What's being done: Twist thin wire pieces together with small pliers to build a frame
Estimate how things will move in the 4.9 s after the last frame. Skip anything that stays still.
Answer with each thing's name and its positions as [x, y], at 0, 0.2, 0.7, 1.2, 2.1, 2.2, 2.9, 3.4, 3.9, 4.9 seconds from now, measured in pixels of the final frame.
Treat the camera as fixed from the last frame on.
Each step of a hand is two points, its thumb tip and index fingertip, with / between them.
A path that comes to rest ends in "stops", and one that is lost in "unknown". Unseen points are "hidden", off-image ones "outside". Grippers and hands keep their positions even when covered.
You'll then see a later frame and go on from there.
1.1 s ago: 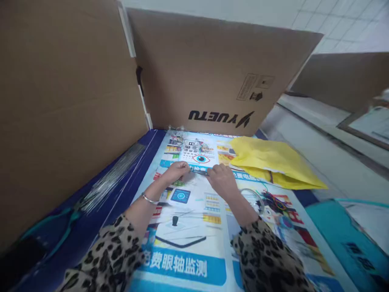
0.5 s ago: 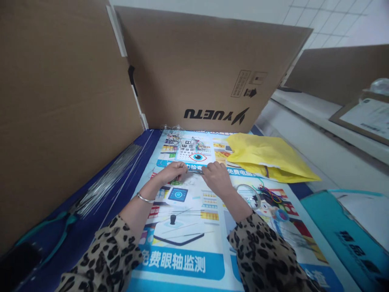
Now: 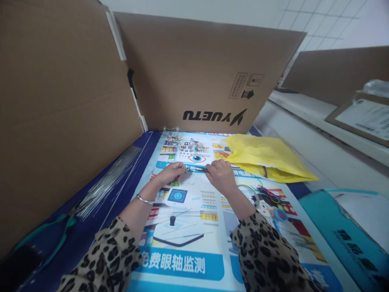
small needle-nose pliers: [202, 170] [203, 169] [201, 170] [205, 171] [202, 173] [202, 173] [200, 173] [197, 172] [197, 174] [197, 176]
right hand: [207, 171]/[208, 169] [207, 171]/[209, 169] [203, 172]/[205, 172] [206, 172]/[209, 171] [204, 177]/[209, 176] [203, 177]/[208, 176] [206, 173]/[207, 173] [205, 173]/[205, 173] stops

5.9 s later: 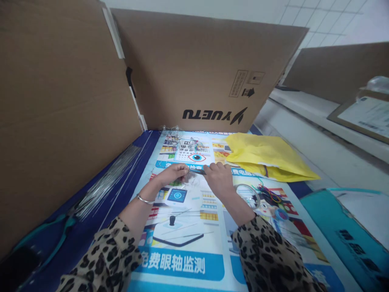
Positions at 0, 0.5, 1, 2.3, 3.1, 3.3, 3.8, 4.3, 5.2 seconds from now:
right hand: [206, 172]/[206, 169] [205, 172]/[205, 174] [205, 176]/[206, 176] [200, 181]/[206, 186] [201, 180]/[206, 182] [202, 180]/[206, 181] [202, 179]/[206, 181] [201, 177]/[205, 178] [203, 174]/[207, 176]

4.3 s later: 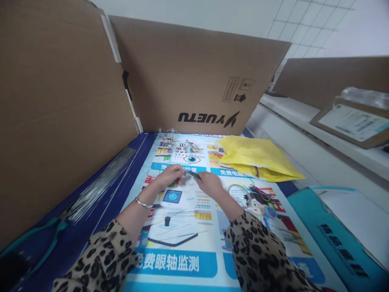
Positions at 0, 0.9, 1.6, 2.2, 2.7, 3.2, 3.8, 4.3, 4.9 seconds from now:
small needle-nose pliers: [196, 175] [198, 174] [198, 174] [200, 171] [198, 174] [199, 174] stops
left hand: [185, 173]/[184, 175] [182, 168]/[182, 170] [182, 168]/[182, 170] [188, 173]/[186, 172] [189, 174]/[186, 172] [188, 175]/[185, 173] [192, 173]/[186, 172] [192, 173]/[187, 173] [195, 176]/[189, 176]
right hand: [196, 178]/[200, 180] [198, 175]/[202, 177] [199, 175]/[202, 177] [202, 174]/[204, 174] [197, 176]/[202, 178] [199, 176]/[202, 177] [197, 177]/[200, 180] [199, 173]/[203, 176] [203, 175]/[206, 175]

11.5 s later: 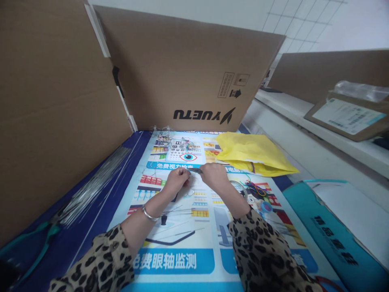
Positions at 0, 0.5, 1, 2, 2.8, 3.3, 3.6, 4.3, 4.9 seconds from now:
small needle-nose pliers: [197, 170] [203, 165] [194, 171] stops
left hand: [190, 174]/[190, 176] [185, 168]/[186, 170] [185, 168]/[186, 169] [187, 170]/[186, 173] stops
right hand: [202, 172]/[204, 173] [197, 166]/[200, 162] [196, 173]/[196, 168] [200, 170]/[200, 170] [200, 172]/[200, 173] [201, 172]/[201, 174] [201, 171]/[201, 172] [197, 174]/[202, 174] [196, 175]/[200, 175]

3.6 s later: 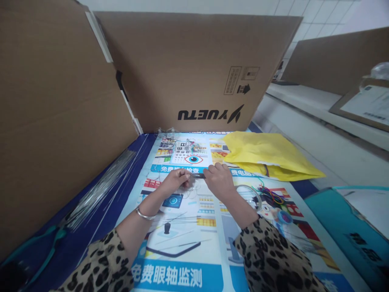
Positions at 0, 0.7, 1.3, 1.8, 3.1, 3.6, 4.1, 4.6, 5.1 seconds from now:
left hand: [192, 176]/[190, 177] [192, 175]/[191, 178] [192, 175]/[189, 179] [192, 176]/[190, 179] [192, 177]/[189, 180] [191, 178]/[189, 181] [191, 178]/[189, 182] stops
right hand: [206, 175]/[207, 175] [202, 178]/[208, 178] [202, 179]/[206, 179] [201, 180]/[207, 181] [206, 178]/[206, 179] [207, 180]/[206, 181] stops

